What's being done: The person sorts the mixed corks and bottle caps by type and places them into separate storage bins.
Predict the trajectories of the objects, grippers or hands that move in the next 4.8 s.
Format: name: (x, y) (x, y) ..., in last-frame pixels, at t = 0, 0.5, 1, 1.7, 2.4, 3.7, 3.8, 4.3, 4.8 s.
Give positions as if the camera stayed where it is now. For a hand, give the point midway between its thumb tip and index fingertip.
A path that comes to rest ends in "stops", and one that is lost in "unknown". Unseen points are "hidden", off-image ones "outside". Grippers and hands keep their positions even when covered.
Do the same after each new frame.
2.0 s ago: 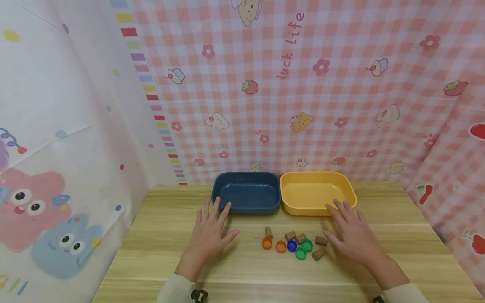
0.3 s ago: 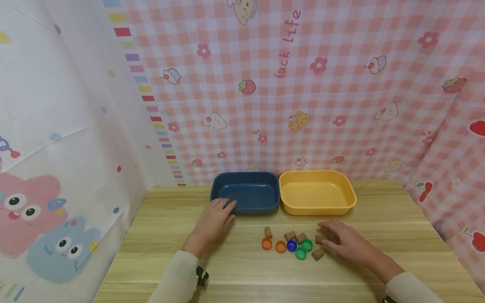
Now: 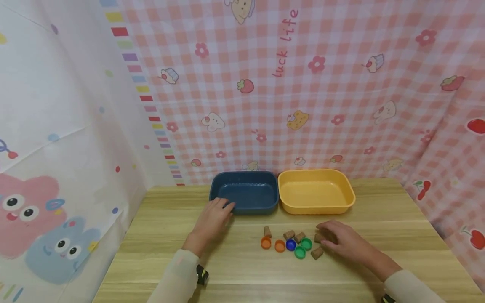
brown cork: (319, 239) (319, 238) (319, 238) (317, 236) (306, 218) (278, 193) (275, 192) (269, 187) (262, 186)
right hand: (314, 231) (312, 233) (312, 234) (311, 230) (299, 217) (272, 192) (270, 191) (264, 186) (256, 186)

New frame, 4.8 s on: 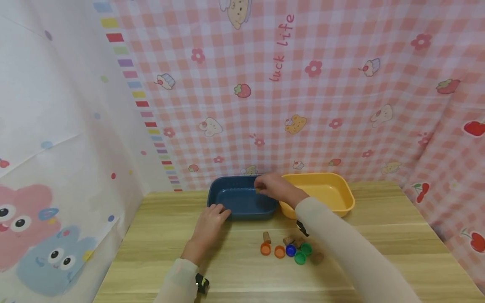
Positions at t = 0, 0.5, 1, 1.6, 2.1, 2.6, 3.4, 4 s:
brown cork: (261, 190) (259, 192) (259, 196) (258, 202) stops
right hand: (254, 190) (253, 190) (253, 192) (253, 192) (255, 193) (259, 198) (270, 214) (292, 229)

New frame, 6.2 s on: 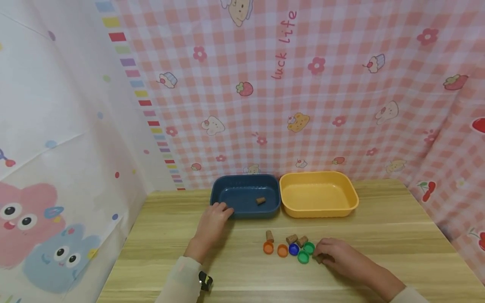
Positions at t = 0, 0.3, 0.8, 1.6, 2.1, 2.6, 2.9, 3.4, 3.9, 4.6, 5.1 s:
brown cork: (321, 258) (320, 258) (319, 255) (308, 244) (300, 235) (290, 218) (285, 212) (276, 203) (267, 198) (264, 200) (263, 203)
right hand: (313, 255) (313, 255) (312, 251) (301, 242) (295, 233) (285, 217) (279, 211) (271, 201) (262, 198) (260, 198) (257, 200)

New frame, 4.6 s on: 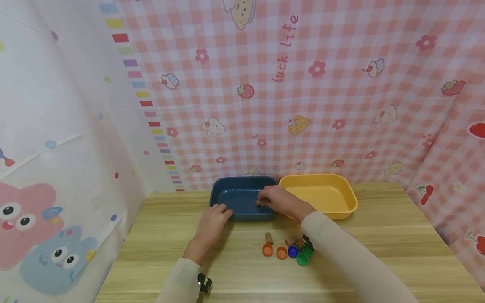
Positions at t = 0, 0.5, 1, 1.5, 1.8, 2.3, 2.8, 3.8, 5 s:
right hand: (259, 200) (256, 202) (256, 202) (258, 201) (260, 202) (269, 204) (282, 212) (302, 246) (301, 247)

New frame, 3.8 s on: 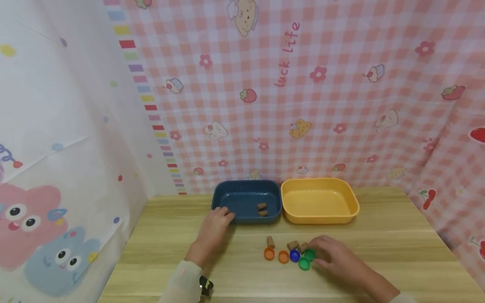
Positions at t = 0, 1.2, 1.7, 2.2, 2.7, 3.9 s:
green bottle cap: (309, 254) (310, 255) (312, 254) (313, 241) (315, 221) (308, 200)
right hand: (304, 250) (302, 251) (303, 250) (307, 238) (310, 220) (302, 200)

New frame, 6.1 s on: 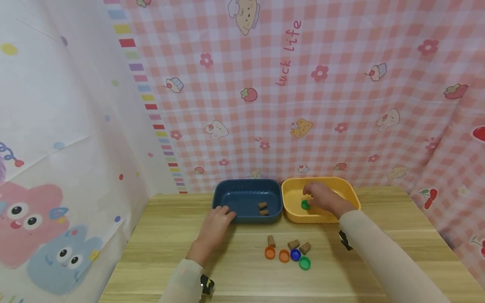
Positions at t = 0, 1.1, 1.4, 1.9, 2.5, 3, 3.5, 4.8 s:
right hand: (301, 197) (306, 199) (306, 205) (306, 222) (301, 240) (299, 246) (298, 246) (295, 243)

